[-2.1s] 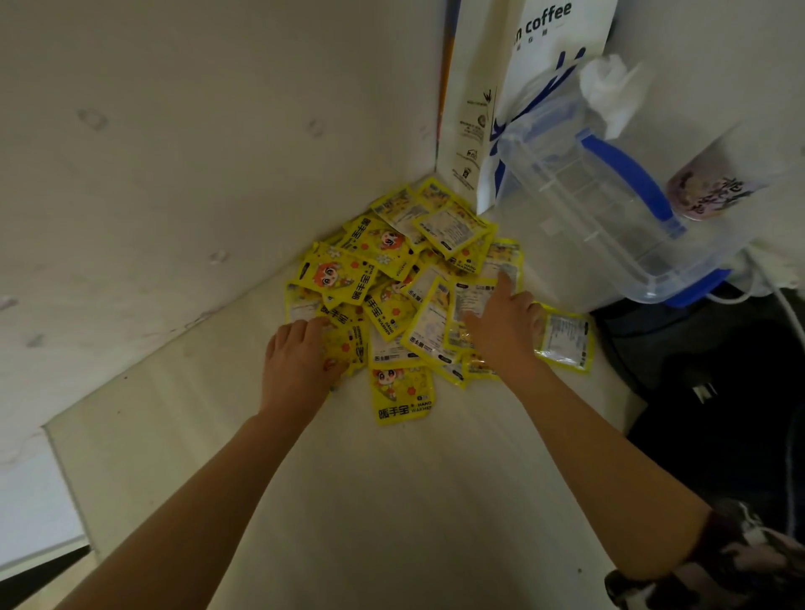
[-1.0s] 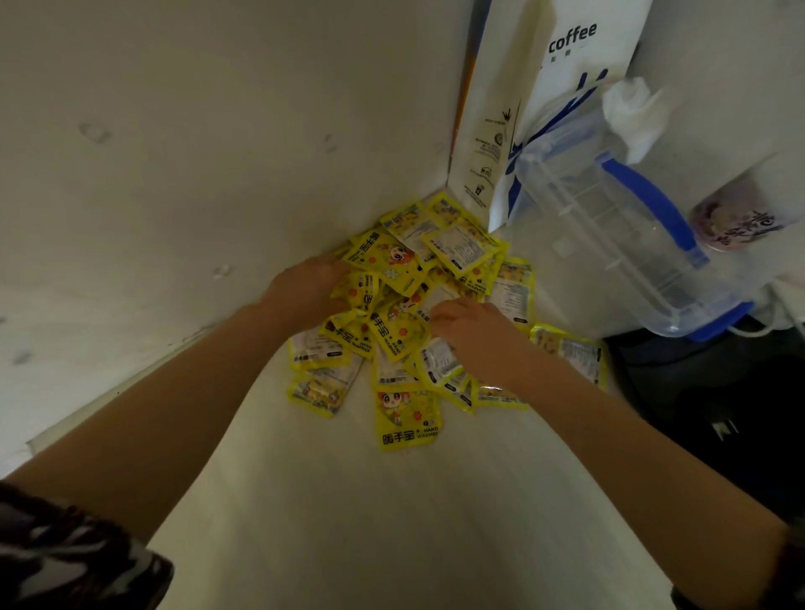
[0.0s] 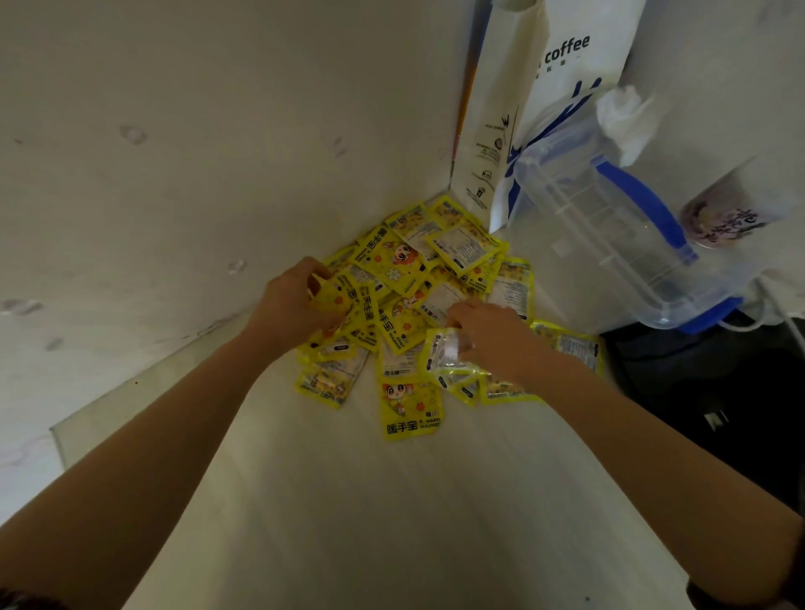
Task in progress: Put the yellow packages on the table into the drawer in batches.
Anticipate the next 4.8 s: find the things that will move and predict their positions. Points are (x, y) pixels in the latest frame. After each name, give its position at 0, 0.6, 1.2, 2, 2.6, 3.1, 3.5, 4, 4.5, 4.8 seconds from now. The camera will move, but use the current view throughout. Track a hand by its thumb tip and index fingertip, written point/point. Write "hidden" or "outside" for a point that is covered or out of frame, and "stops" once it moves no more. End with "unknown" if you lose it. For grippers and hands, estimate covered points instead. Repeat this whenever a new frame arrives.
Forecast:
bunch of yellow packets: (330, 306) (362, 266) (388, 259) (372, 270) (344, 306) (345, 477) (355, 594) outside outside outside
bunch of yellow packets: (453, 352) (498, 270) (490, 263) (480, 254) (503, 281) (499, 431) (503, 577) outside outside outside
left hand: (346, 311)/(331, 281) (368, 260)/(360, 262) (401, 254)/(397, 256) (383, 262)/(377, 266) (354, 299)/(349, 300) (355, 451)/(356, 424) (362, 562)/(362, 526) outside outside outside
right hand: (462, 343)/(451, 325) (487, 268)/(490, 257) (480, 260)/(486, 261) (488, 247)/(470, 251) (499, 284)/(500, 289) (493, 430)/(504, 405) (508, 575)/(511, 551) outside outside outside

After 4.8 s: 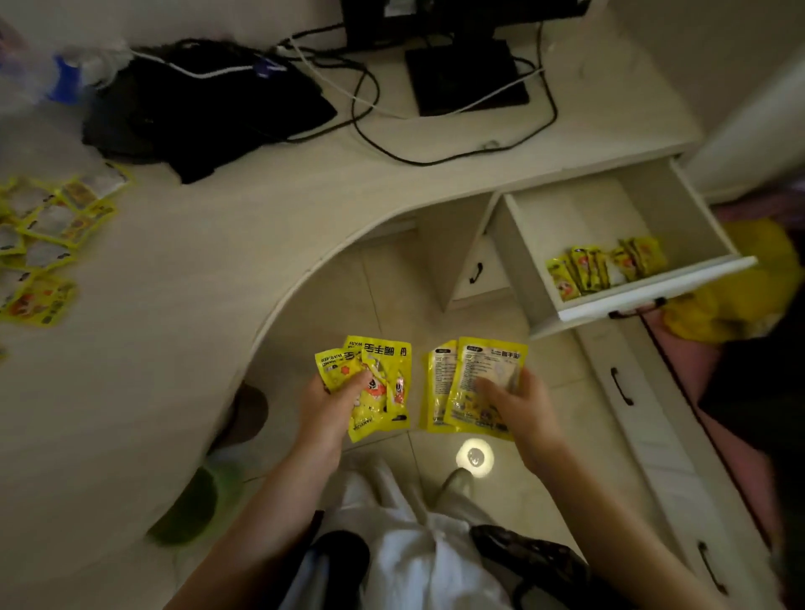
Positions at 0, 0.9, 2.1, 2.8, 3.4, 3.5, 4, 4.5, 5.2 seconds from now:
bunch of yellow packets: (369, 384) (589, 304) (600, 230) (574, 238) (572, 234) (572, 234) (572, 234) (572, 234) hidden
bunch of yellow packets: (477, 386) (675, 343) (643, 241) (612, 246) (626, 225) (626, 227) (626, 227) (626, 227) hidden
left hand: (370, 375)/(364, 370) (602, 291)/(596, 288) (612, 209)/(597, 219) (569, 227)/(559, 230) (585, 238)/(571, 238) (595, 243)/(581, 241) (597, 294)/(581, 289) (498, 402)/(479, 396) (290, 422)/(273, 419)
right hand: (477, 385)/(480, 371) (716, 319)/(722, 314) (672, 210)/(668, 211) (643, 218)/(634, 222) (677, 218)/(663, 221) (674, 220)/(658, 221) (619, 252)/(602, 251) (518, 330)/(499, 327) (318, 333)/(308, 334)

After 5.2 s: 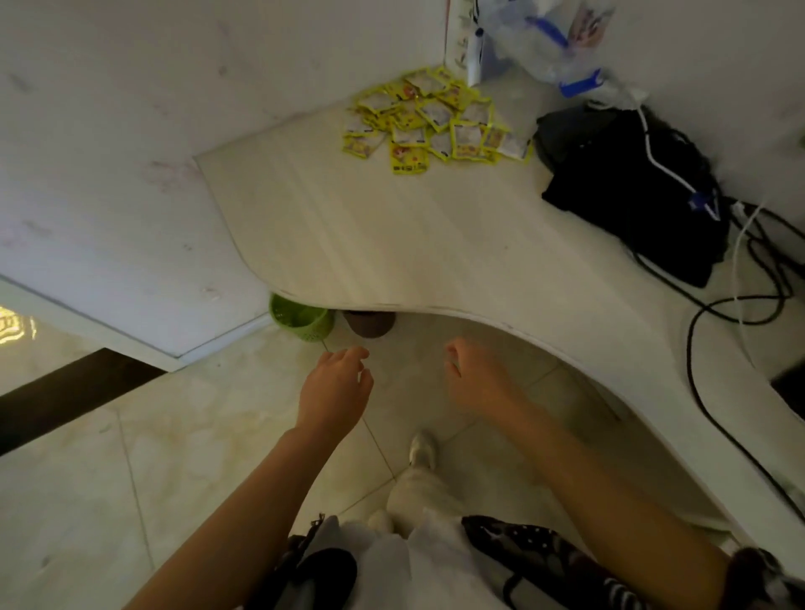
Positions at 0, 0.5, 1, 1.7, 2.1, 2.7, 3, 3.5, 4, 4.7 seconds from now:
bunch of yellow packets: (364, 143) (364, 143) (364, 143) (366, 139) (365, 152) (369, 169) (368, 174) (352, 108) (356, 120) (340, 139)
bunch of yellow packets: (469, 141) (469, 141) (469, 141) (467, 138) (464, 158) (468, 171) (469, 164) (495, 144) (492, 153) (479, 136)
left hand: (366, 364)/(366, 348) (380, 265)/(380, 261) (353, 188)/(355, 187) (369, 147)/(365, 139) (367, 159)/(362, 163) (374, 172)/(353, 160) (370, 178)/(359, 172) (367, 115)/(350, 109) (369, 124)/(344, 120) (353, 138)/(325, 130)
right hand: (451, 359)/(448, 350) (451, 246)/(450, 241) (442, 180)/(445, 181) (462, 144)/(464, 133) (461, 161)/(463, 160) (458, 171)/(481, 139) (465, 168)/(478, 130) (506, 135)/(502, 135) (498, 142)/(498, 137) (478, 123)/(478, 116)

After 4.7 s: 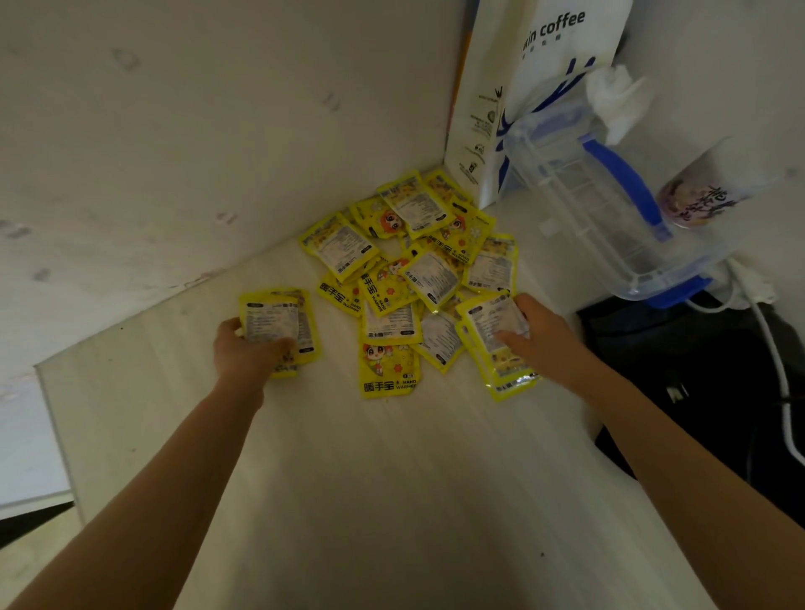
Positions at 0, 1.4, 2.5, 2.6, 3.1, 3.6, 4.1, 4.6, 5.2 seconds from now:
bunch of yellow packets: (278, 328) (324, 235) (353, 496) (347, 516) outside outside outside outside outside
bunch of yellow packets: (499, 340) (415, 203) (457, 488) (457, 509) outside outside outside outside outside
left hand: (297, 343)/(252, 320) (341, 250)/(331, 235) (376, 501)/(366, 479) (370, 522)/(360, 500) outside outside outside outside outside
right hand: (500, 331)/(501, 314) (420, 192)/(426, 183) (467, 487)/(466, 465) (467, 513)/(468, 486) outside outside outside outside outside

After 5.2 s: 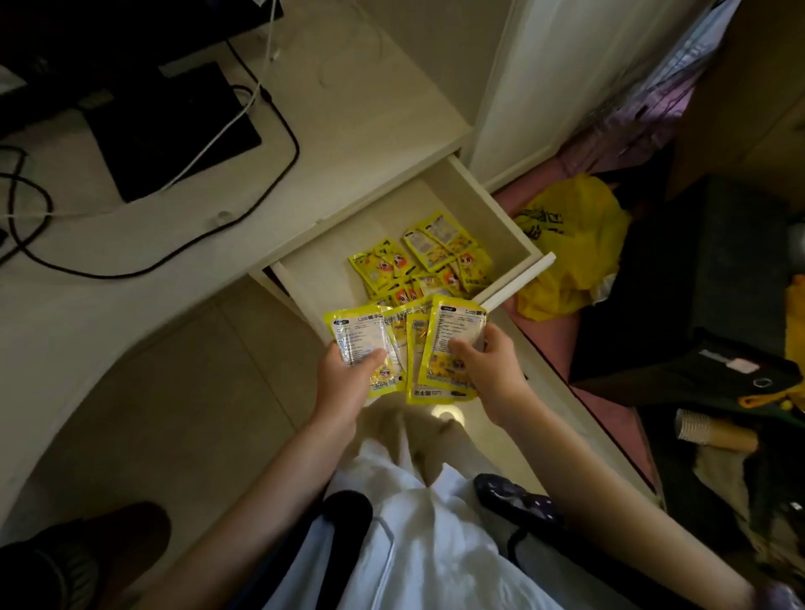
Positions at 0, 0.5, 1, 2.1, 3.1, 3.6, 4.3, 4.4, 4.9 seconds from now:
bunch of yellow packets: (367, 346) (376, 307) (357, 285) (343, 285) (347, 301) (347, 301) hidden hidden hidden
bunch of yellow packets: (447, 350) (442, 286) (409, 263) (412, 248) (411, 249) (411, 249) hidden hidden hidden
left hand: (383, 349)/(369, 338) (388, 295)/(374, 297) (366, 278)/(357, 280) (356, 295)/(345, 296) (358, 437)/(348, 427) outside outside outside outside
right hand: (452, 341)/(457, 328) (450, 263)/(448, 258) (411, 243)/(409, 241) (451, 233)/(442, 237) (373, 371)/(356, 370) (240, 542)/(236, 533) outside outside outside

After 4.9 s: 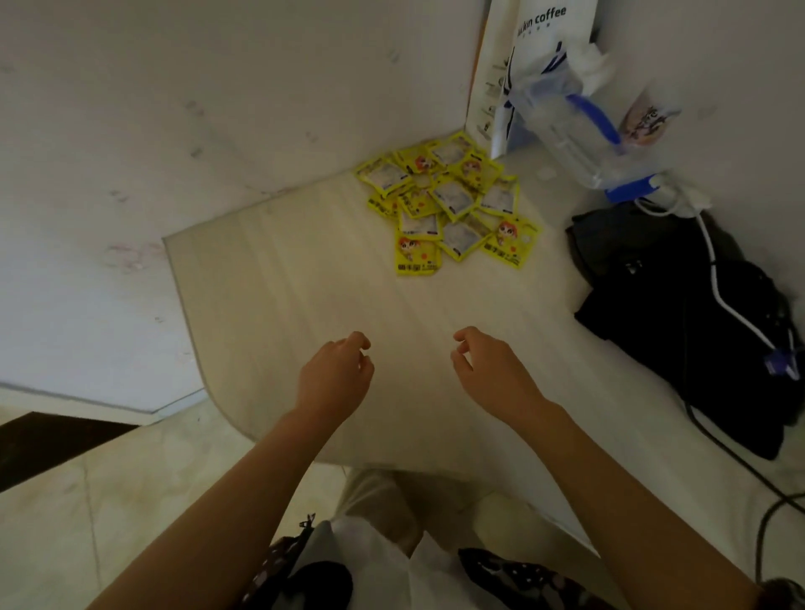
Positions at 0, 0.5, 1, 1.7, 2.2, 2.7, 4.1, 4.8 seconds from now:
bunch of yellow packets: (416, 255) (416, 255) (420, 256) (396, 267) (384, 274) (370, 172) (365, 171) (400, 176)
bunch of yellow packets: (509, 240) (509, 240) (510, 238) (507, 257) (502, 259) (511, 192) (514, 206) (474, 199)
left hand: (364, 349)/(366, 338) (379, 271)/(380, 266) (417, 241)/(392, 234) (407, 269)/(376, 247) (389, 276)/(373, 266) (383, 178)/(375, 168) (376, 178)/(364, 167) (409, 180)/(398, 166)
right hand: (456, 346)/(456, 331) (477, 279)/(480, 276) (522, 235)/(537, 240) (495, 251)/(527, 240) (487, 254)/(507, 252) (498, 185)/(503, 189) (505, 197)/(526, 191) (465, 191)/(474, 190)

